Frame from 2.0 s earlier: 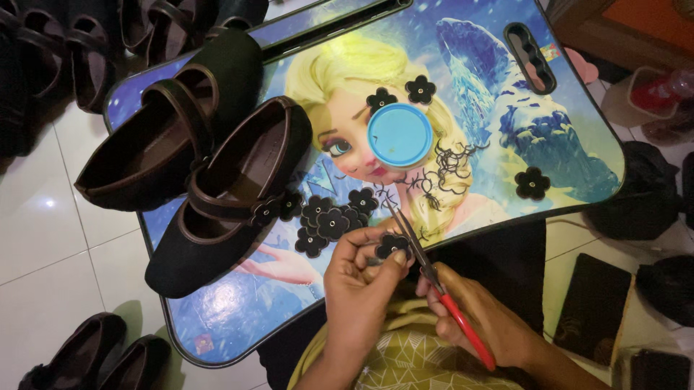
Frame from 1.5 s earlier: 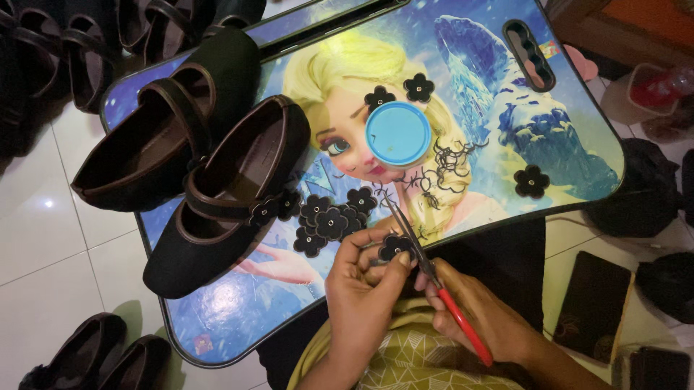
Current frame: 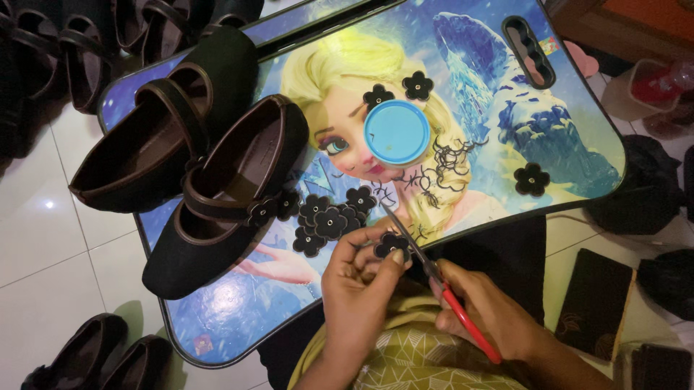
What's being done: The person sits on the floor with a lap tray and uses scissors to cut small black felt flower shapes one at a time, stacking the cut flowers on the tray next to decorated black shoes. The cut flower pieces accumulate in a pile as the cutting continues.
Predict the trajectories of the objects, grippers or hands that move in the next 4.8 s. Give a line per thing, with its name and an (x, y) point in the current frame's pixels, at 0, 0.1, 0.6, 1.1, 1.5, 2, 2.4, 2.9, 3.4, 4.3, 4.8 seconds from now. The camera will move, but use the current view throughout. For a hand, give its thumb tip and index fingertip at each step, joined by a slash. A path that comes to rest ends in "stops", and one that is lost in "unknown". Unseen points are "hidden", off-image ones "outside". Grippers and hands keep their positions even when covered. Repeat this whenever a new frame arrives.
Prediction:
black felt flower: (393, 247) (390, 246) (394, 247) (395, 248) (395, 249) (393, 250) (394, 252) (402, 255) stops
left hand: (396, 258)/(382, 233) (395, 255)/(384, 233) (396, 255)/(382, 221) (398, 258)/(381, 228) (397, 258)/(382, 228) (397, 258)/(382, 230) (397, 259)/(386, 232) (404, 261)/(398, 236) (404, 259)/(399, 239) (407, 259)/(403, 242) (407, 259)/(405, 241)

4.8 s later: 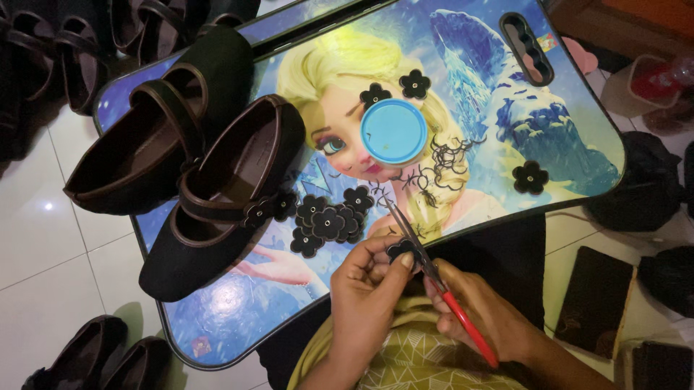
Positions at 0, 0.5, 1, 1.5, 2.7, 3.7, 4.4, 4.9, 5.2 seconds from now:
red-handled scissors: (439, 285) (445, 288) stops
black felt flower: (404, 255) (400, 258) (390, 256) (388, 258) (397, 254) stops
left hand: (406, 258)/(403, 240) (400, 262)/(399, 243) (391, 261)/(388, 244) (388, 260)/(384, 245) (399, 261)/(385, 233) (395, 260)/(382, 235) (401, 263)/(391, 238) (401, 260)/(389, 235) (399, 261)/(386, 232)
right hand: (437, 323)/(430, 296) (447, 329)/(442, 305) (452, 335)/(459, 313) (445, 342)/(457, 312) (441, 332)/(439, 297) (440, 337)/(439, 301) (441, 329)/(434, 297) (448, 329)/(441, 289) (449, 326)/(446, 294)

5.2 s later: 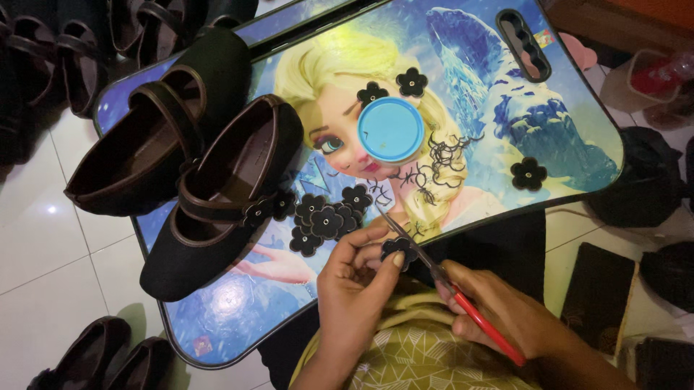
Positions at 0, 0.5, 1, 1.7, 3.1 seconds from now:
red-handled scissors: (450, 287) (452, 289) (451, 289) (448, 288) (593, 195)
black felt flower: (399, 252) (394, 251) (401, 254) (408, 256) (297, 237)
left hand: (398, 259)/(386, 230) (394, 257)/(380, 227) (399, 258)/(386, 228) (408, 260)/(400, 241) (307, 245)/(270, 220)
right hand: (450, 324)/(446, 292) (448, 334)/(457, 305) (449, 329)/(447, 302) (448, 326)/(431, 297) (549, 195)/(583, 172)

